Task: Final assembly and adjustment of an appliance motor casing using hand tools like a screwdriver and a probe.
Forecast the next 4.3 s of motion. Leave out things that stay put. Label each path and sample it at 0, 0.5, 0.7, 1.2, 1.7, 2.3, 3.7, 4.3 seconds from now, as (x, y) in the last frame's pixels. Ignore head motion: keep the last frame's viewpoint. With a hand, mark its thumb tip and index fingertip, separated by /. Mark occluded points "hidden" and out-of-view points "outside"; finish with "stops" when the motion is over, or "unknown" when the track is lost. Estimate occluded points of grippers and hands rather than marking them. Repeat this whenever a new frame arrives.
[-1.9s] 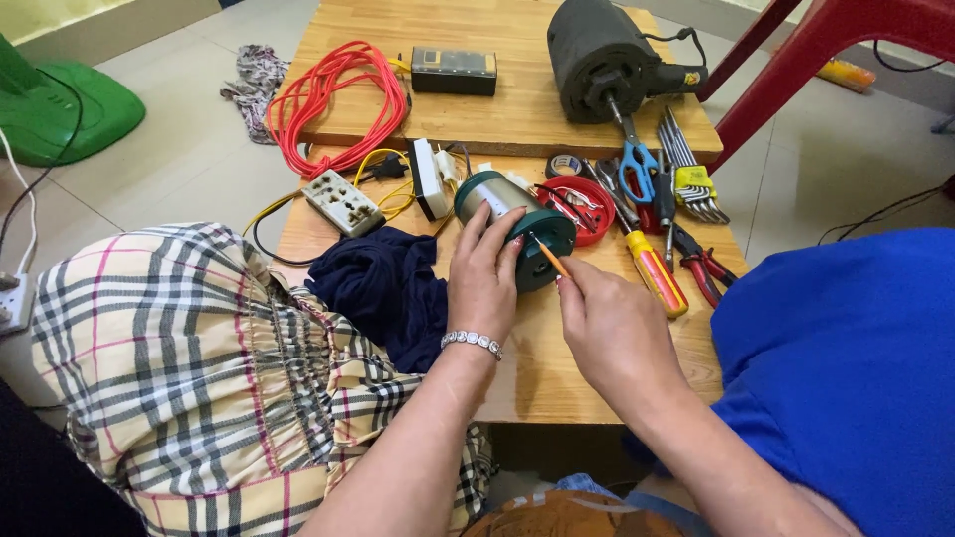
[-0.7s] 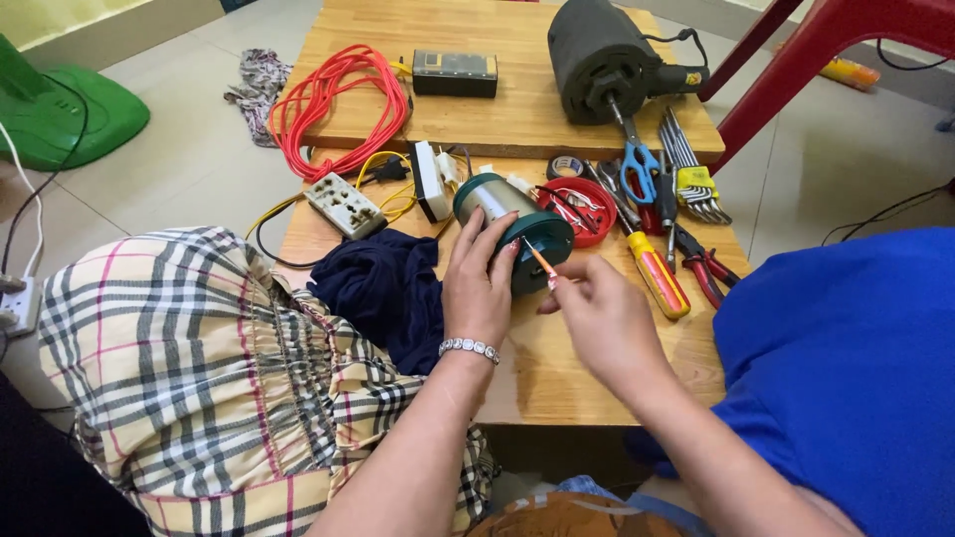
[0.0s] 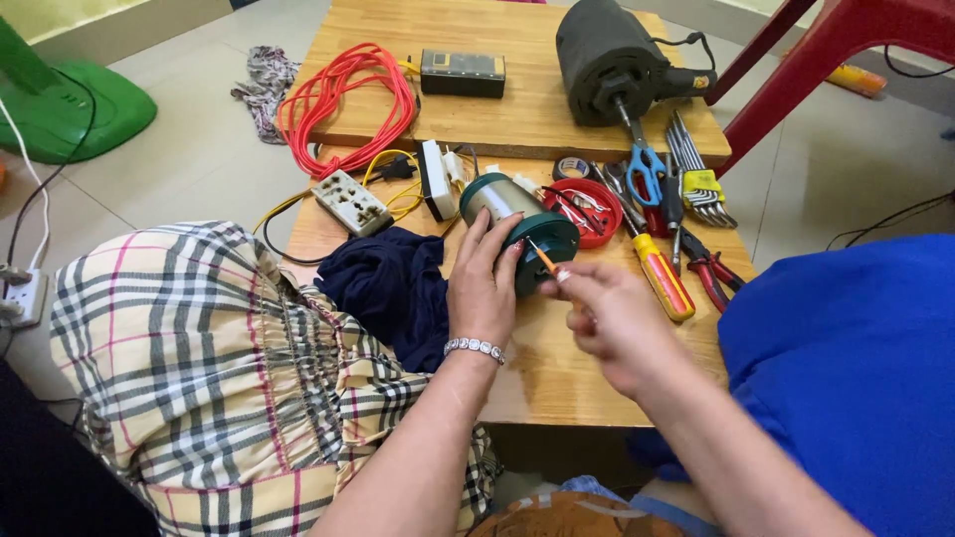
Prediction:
thin orange screwdriver: (551, 265) (548, 265) (550, 268) (547, 273) (545, 269) (550, 273) (623, 255) (594, 249)
left hand: (516, 244)/(518, 214) (513, 244)/(516, 213) (512, 242)/(517, 211) (509, 245)/(514, 213) (508, 244)/(515, 214) (506, 242)/(514, 211) (501, 258)/(499, 248) (520, 244)/(501, 216)
right hand: (567, 279)/(559, 268) (564, 292)/(553, 261) (560, 292)/(547, 273) (556, 295)/(551, 275) (546, 285)/(552, 270) (567, 273)/(559, 263) (602, 254)/(602, 240) (578, 260)/(577, 230)

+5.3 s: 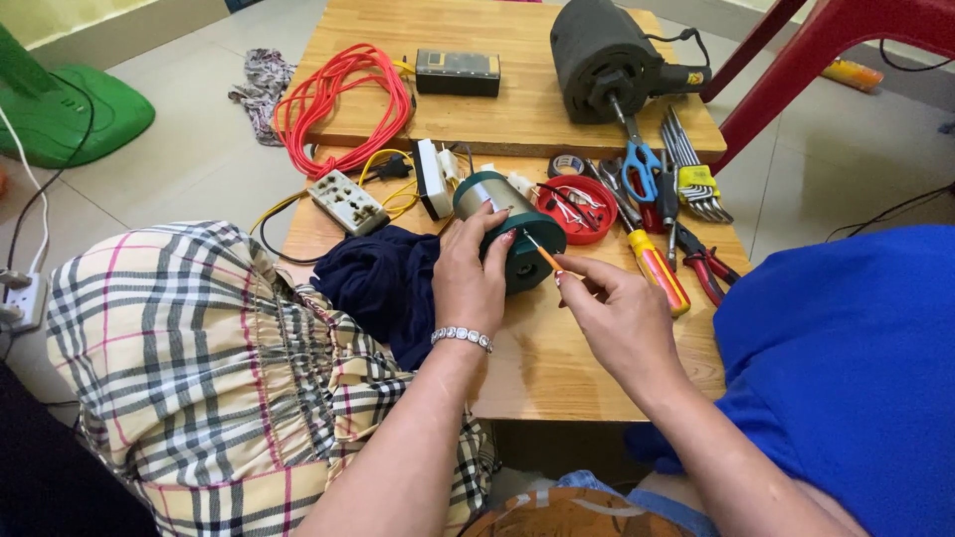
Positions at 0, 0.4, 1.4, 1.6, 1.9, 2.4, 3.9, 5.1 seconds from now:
left hand: (509, 236)/(507, 210) (509, 237)/(507, 213) (510, 238)/(507, 216) (511, 237)/(509, 216) (511, 239)/(509, 219) (507, 238)/(504, 217) (511, 234)/(505, 187) (506, 237)/(518, 200)
right hand: (567, 283)/(556, 260) (565, 286)/(552, 265) (547, 291)/(551, 269) (558, 285)/(548, 266) (571, 269)/(541, 262) (556, 283)/(546, 256) (554, 288)/(550, 269) (562, 279)/(550, 252)

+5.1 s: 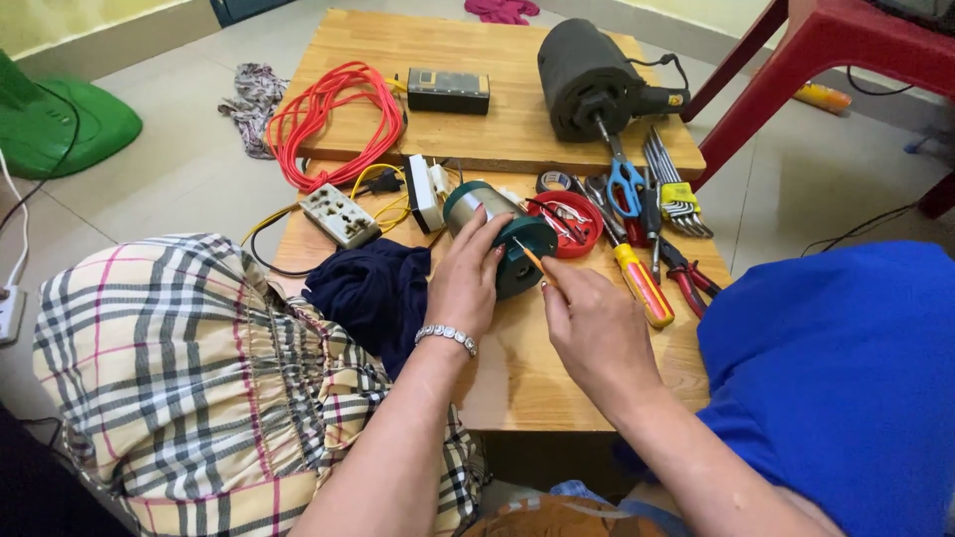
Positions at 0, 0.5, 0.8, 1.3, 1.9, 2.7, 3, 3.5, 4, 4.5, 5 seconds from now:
right hand: (552, 290)/(541, 264) (551, 286)/(545, 276) (545, 297)/(537, 263) (559, 280)/(547, 270) (544, 291)/(535, 268) (544, 293)/(533, 264) (559, 270)/(551, 262) (539, 290)/(527, 254) (552, 293)/(539, 263) stops

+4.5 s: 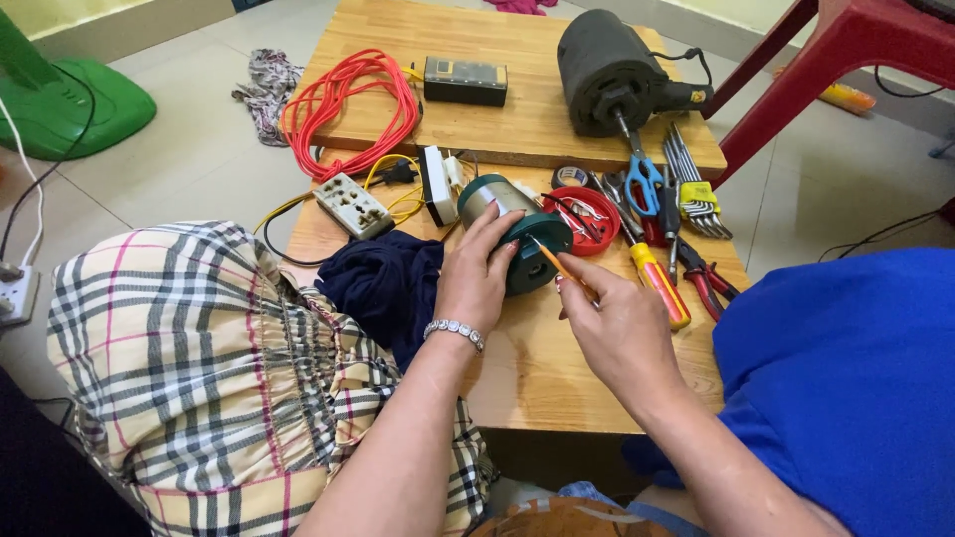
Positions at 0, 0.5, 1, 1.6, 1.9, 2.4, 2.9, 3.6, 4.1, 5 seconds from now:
right hand: (567, 289)/(558, 258) (564, 289)/(557, 261) (565, 288)/(556, 260) (567, 282)/(553, 256) (563, 284)/(553, 263) (560, 290)/(553, 265) (579, 270)/(560, 260) (570, 270)/(554, 257) (550, 285)/(543, 260) (550, 282)/(542, 266)

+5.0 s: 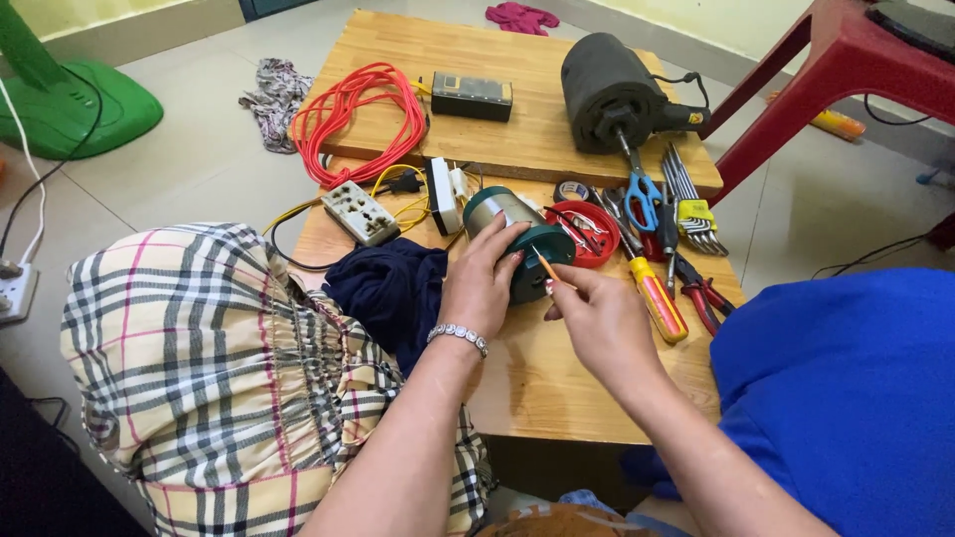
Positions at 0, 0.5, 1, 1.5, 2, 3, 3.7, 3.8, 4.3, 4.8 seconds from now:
thin orange screwdriver: (552, 274) (607, 300) (594, 273) (583, 265) (584, 289) (575, 291) (584, 304) (585, 305) (588, 305) (594, 310)
left hand: (514, 256)/(527, 219) (510, 251)/(510, 226) (495, 250)/(485, 233) (535, 265)/(510, 214) (525, 258)/(518, 222) (536, 275)/(532, 223) stops
right hand: (555, 291)/(547, 275) (598, 300)/(600, 274) (593, 260)/(591, 251) (570, 252)/(576, 245) (584, 306)/(582, 284) (585, 315)/(577, 305) (583, 301)/(563, 298) (583, 302)/(562, 300) (586, 299)/(568, 301) (594, 294)/(573, 296)

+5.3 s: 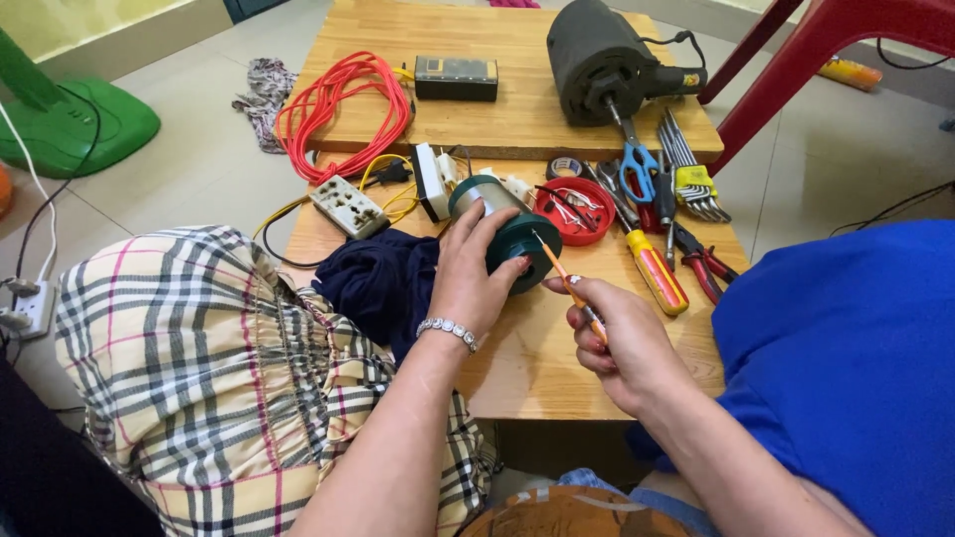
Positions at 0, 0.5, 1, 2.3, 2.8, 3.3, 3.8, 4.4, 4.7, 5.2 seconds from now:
thin orange screwdriver: (573, 289) (577, 293) (564, 267) (591, 288) (572, 277) (606, 270) (573, 278) (534, 278) (531, 290) (531, 287)
tiny metal screw: (534, 231) (534, 231) (534, 231) (534, 231) (546, 292) (546, 286) (547, 279) (509, 259) (491, 250) (492, 249)
left hand: (522, 257)/(515, 206) (521, 257)/(513, 205) (522, 259)/(515, 208) (527, 265)/(506, 191) (527, 272)/(502, 194) (509, 244)/(501, 246) (544, 288)/(544, 279) (484, 241)/(486, 243) stops
right hand: (570, 279)/(554, 282) (575, 273)/(551, 277) (571, 286)/(570, 270) (581, 303)/(586, 296) (552, 294)/(557, 288) (581, 276)/(583, 293) (547, 278)/(546, 287) (537, 299)/(531, 282) (530, 307)/(524, 290) (535, 305)/(528, 289)

